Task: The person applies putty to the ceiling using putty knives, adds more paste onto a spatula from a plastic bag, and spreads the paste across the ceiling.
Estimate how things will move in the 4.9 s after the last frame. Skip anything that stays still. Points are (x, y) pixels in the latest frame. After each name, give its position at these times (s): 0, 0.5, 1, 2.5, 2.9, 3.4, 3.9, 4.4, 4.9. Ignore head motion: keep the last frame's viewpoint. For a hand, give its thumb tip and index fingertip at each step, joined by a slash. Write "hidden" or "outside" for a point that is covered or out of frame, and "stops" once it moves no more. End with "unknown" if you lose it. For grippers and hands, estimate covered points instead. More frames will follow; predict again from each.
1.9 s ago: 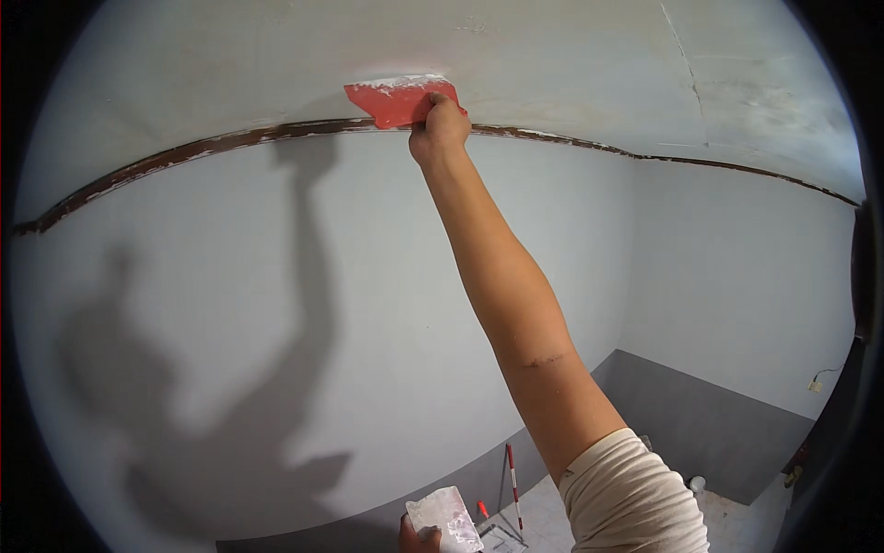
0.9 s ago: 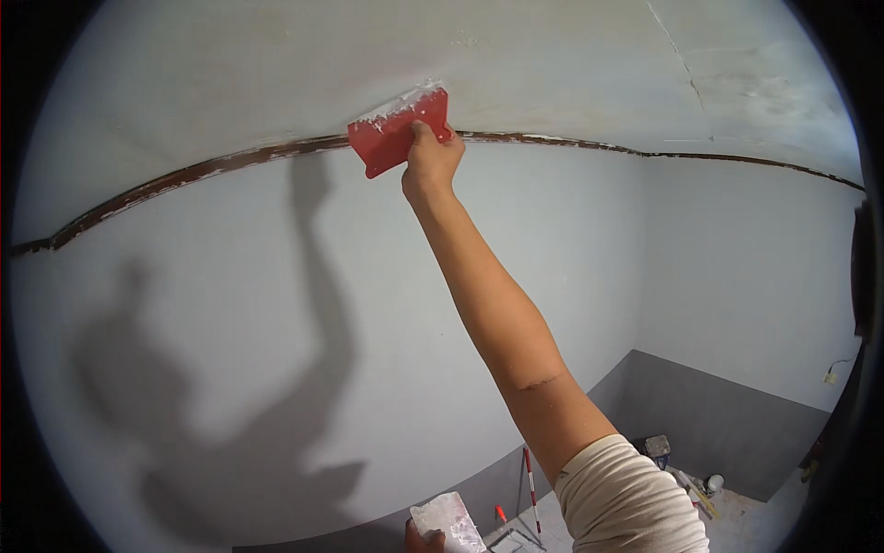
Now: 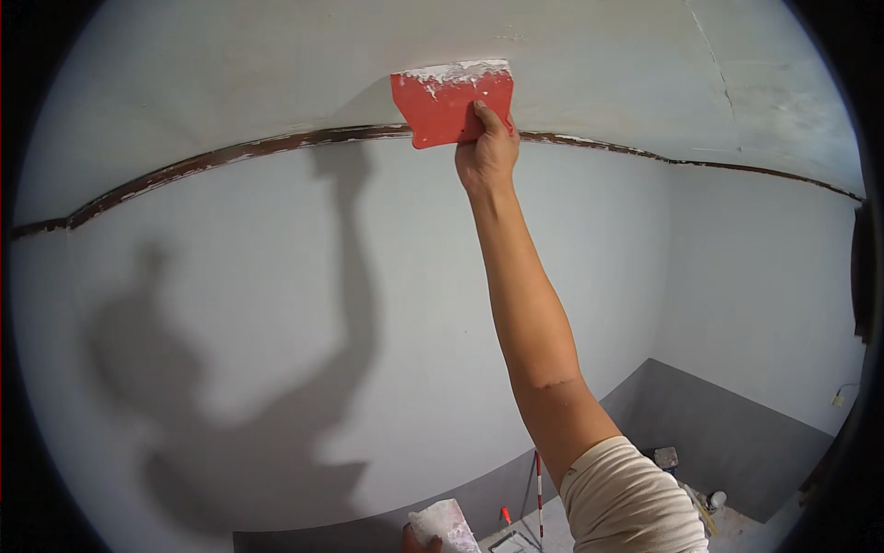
red plastic putty scraper: (452, 102) (441, 104) (444, 100) (434, 100) (494, 331) (577, 468) (569, 479) (604, 483) (578, 436)
white putty-crusted spatula: hidden hidden hidden (447, 534) (437, 538) (447, 542) (458, 530) (469, 517) (461, 511)
right hand: (481, 101)/(488, 93) (470, 94)/(470, 90) (473, 99)/(480, 92) (464, 94)/(465, 84) (526, 338)/(522, 325) (591, 468)/(593, 462) (584, 478)/(580, 473) (619, 482)/(615, 478) (596, 429)/(596, 428)

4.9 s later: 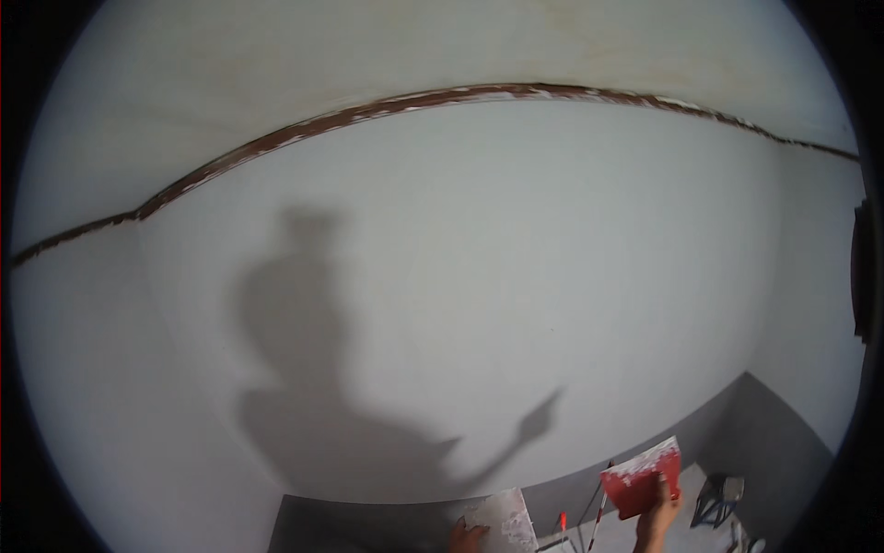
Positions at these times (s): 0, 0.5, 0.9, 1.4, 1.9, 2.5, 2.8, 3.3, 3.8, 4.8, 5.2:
red plastic putty scraper: (642, 478) (563, 475) (580, 473) (512, 425) (517, 458) (615, 476) (656, 476) (694, 481) (732, 485) (748, 485) (722, 475)
white putty-crusted spatula: (500, 524) (477, 519) (494, 521) (466, 535) (465, 535) (492, 497) (513, 501) (542, 523) (595, 544) (591, 543) (584, 531)
left hand: (481, 529)/(478, 521) (468, 537)/(462, 526) (484, 535)/(469, 522) (446, 542)/(447, 532) (436, 533)/(439, 526) (460, 493)/(459, 483) (488, 513)/(490, 500) (517, 518)/(517, 512) (576, 546)/(585, 527) (571, 545)/(571, 527) (571, 534)/(570, 516)
right hand: (664, 475)/(665, 472) (581, 466)/(577, 465) (595, 466)/(591, 470) (543, 435)/(538, 439) (558, 480)/(553, 461) (616, 494)/(620, 477) (658, 492)/(660, 481) (696, 498)/(698, 483) (720, 512)/(736, 488) (766, 493)/(769, 484) (732, 493)/(732, 468)

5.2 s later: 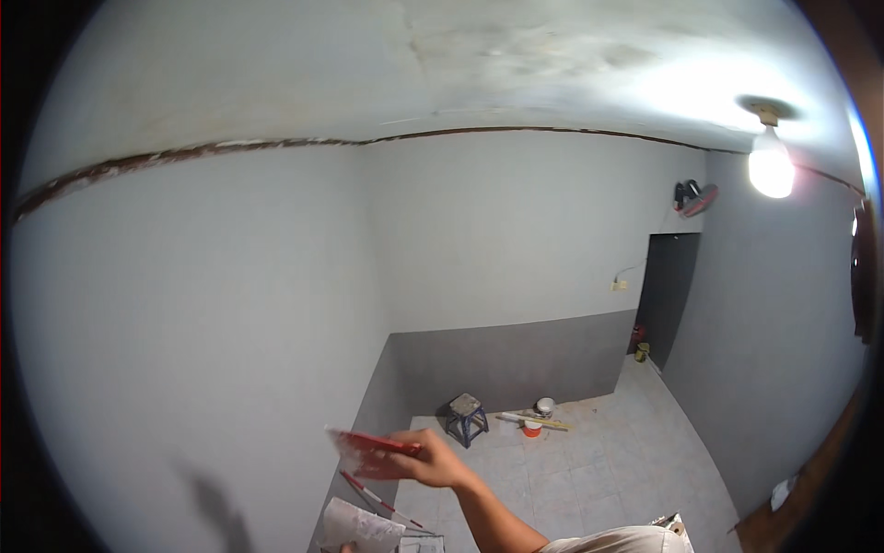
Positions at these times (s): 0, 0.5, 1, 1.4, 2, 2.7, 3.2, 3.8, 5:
red plastic putty scraper: (370, 453) (359, 465) (358, 465) (405, 414) (390, 418) (350, 484) (342, 489) (342, 488) (368, 484)
white putty-crusted spatula: (362, 529) (373, 527) (376, 529) (373, 524) (311, 499) (289, 522) (288, 523) (297, 519) (328, 525)
left hand: (356, 538)/(342, 530) (363, 536)/(356, 529) (361, 535)/(355, 528) (361, 538)/(347, 525) (305, 526)/(272, 516) (297, 542)/(257, 540) (304, 540)/(270, 536) (308, 537)/(273, 526) (311, 537)/(314, 520)
right hand: (391, 457)/(376, 444) (378, 469)/(366, 461) (372, 468)/(361, 458) (448, 409)/(441, 401) (417, 429)/(405, 414) (370, 492)/(360, 482) (354, 497)/(335, 487) (345, 496)/(338, 487) (365, 463)/(361, 459)

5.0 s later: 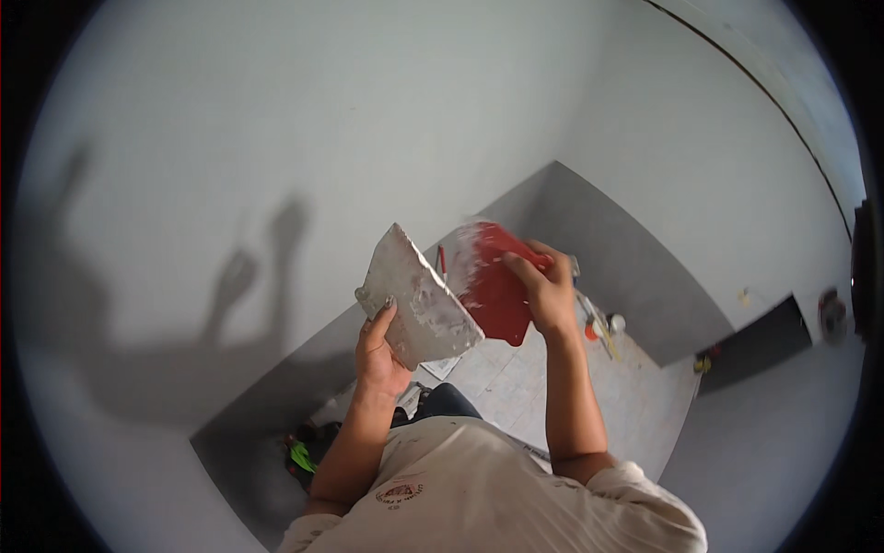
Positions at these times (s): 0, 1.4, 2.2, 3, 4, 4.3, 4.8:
red plastic putty scraper: (496, 279) (465, 336) (532, 354) (502, 353) (439, 406) (456, 419) (471, 391)
white putty-crusted spatula: (416, 300) (428, 317) (499, 321) (466, 330) (429, 366) (449, 385) (440, 367)
plastic bag of white putty: hidden outside outside (651, 524) (471, 402) (477, 414) (501, 407)
left hand: (390, 305)/(403, 287) (408, 308)/(426, 303) (483, 305)/(498, 299) (442, 315)/(458, 309) (407, 355)/(455, 359) (433, 373)/(471, 378) (410, 360)/(454, 353)
right hand: (511, 256)/(505, 250) (690, 486)/(714, 482) outside (651, 531)/(673, 507) (481, 417)/(448, 458) (483, 407)/(501, 369) (511, 379)/(476, 374)

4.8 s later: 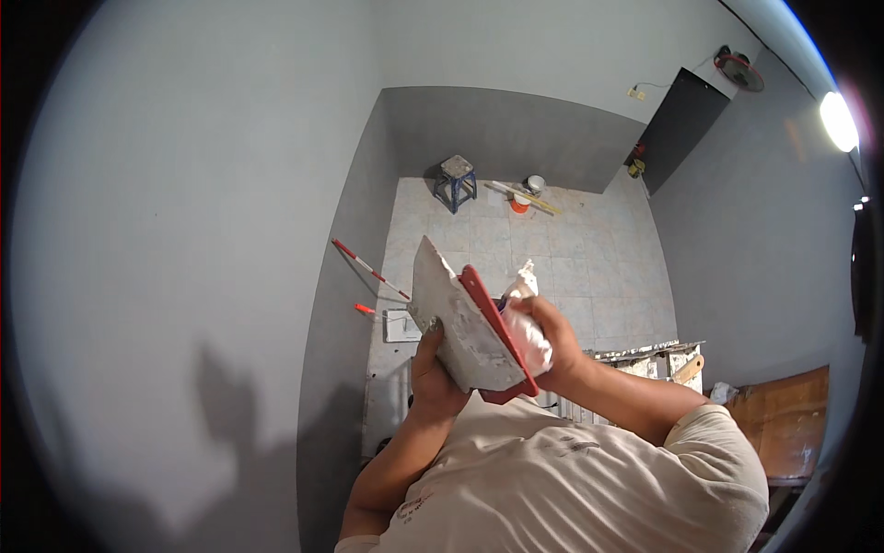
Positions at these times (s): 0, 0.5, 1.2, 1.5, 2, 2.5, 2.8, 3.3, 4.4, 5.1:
red plastic putty scraper: (493, 325) (473, 321) (461, 345) (476, 360) (490, 376) (492, 362) (488, 351) (476, 334) (495, 322) (474, 329)
white putty-crusted spatula: (460, 318) (419, 331) (379, 340) (383, 342) (393, 345) (391, 334) (386, 335) (377, 327) (401, 328) (405, 314)
plastic bag of white putty: (525, 325) (526, 297) (475, 296) (458, 293) (446, 311) (437, 363) (433, 354) (464, 262) (487, 276) (546, 282)
left hand: (435, 324)/(463, 302) (390, 342)/(399, 318) (341, 352)/(358, 329) (339, 351)/(360, 329) (341, 354)/(363, 334) (333, 343)/(351, 327) (329, 346)/(348, 327) (335, 347)/(343, 325) (353, 343)/(373, 323) (360, 340)/(378, 313)
right hand: (521, 300)/(491, 309) (506, 320)/(494, 269) (488, 304)/(482, 269) (486, 293)/(472, 259) (483, 302)/(489, 278) (464, 328)/(440, 288) (457, 304)/(443, 291) (477, 302)/(475, 292) (502, 281)/(496, 276) (523, 297)/(540, 290)

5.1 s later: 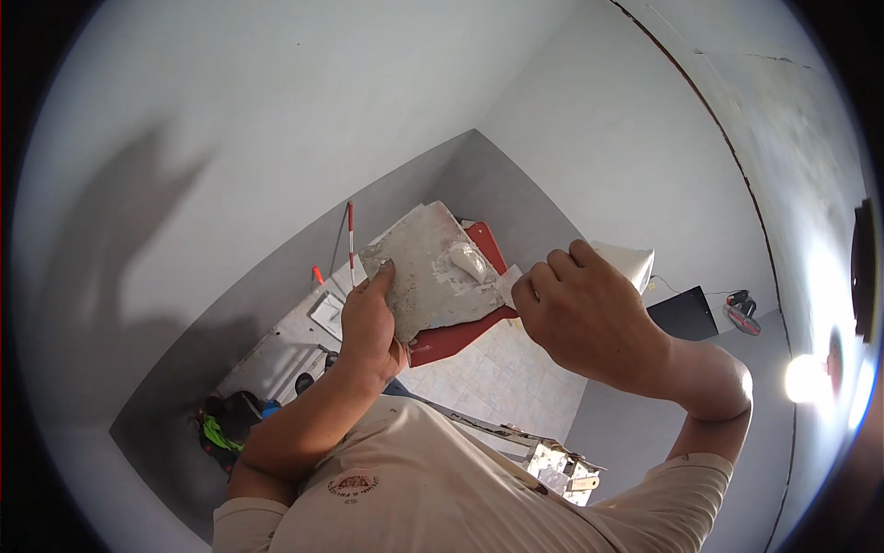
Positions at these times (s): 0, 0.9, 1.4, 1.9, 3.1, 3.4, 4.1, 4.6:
red plastic putty scraper: (472, 318) (461, 279) (461, 300) (446, 295) (516, 261) (522, 228) (561, 262) (554, 270)
white putty-crusted spatula: (432, 271) (443, 260) (460, 274) (435, 275) (468, 264) (455, 257) (447, 257) (470, 257)
plastic bag of white putty: (597, 272) (651, 479) (566, 537) (603, 505) hidden hidden hidden hidden
left hand: (387, 261)/(410, 257) (421, 249)/(436, 252) (449, 258)/(459, 264) (421, 258)/(439, 264) (430, 259)/(446, 247) (415, 256)/(428, 238) (437, 278)/(428, 250) (462, 272)/(448, 241)
right hand: (544, 303)/(559, 304) (625, 467)/(639, 456) (552, 525)/(571, 507) (596, 482)/(620, 440) (518, 270)/(487, 244) (540, 228)/(529, 207) (570, 294)/(565, 263) (578, 291)/(563, 267)

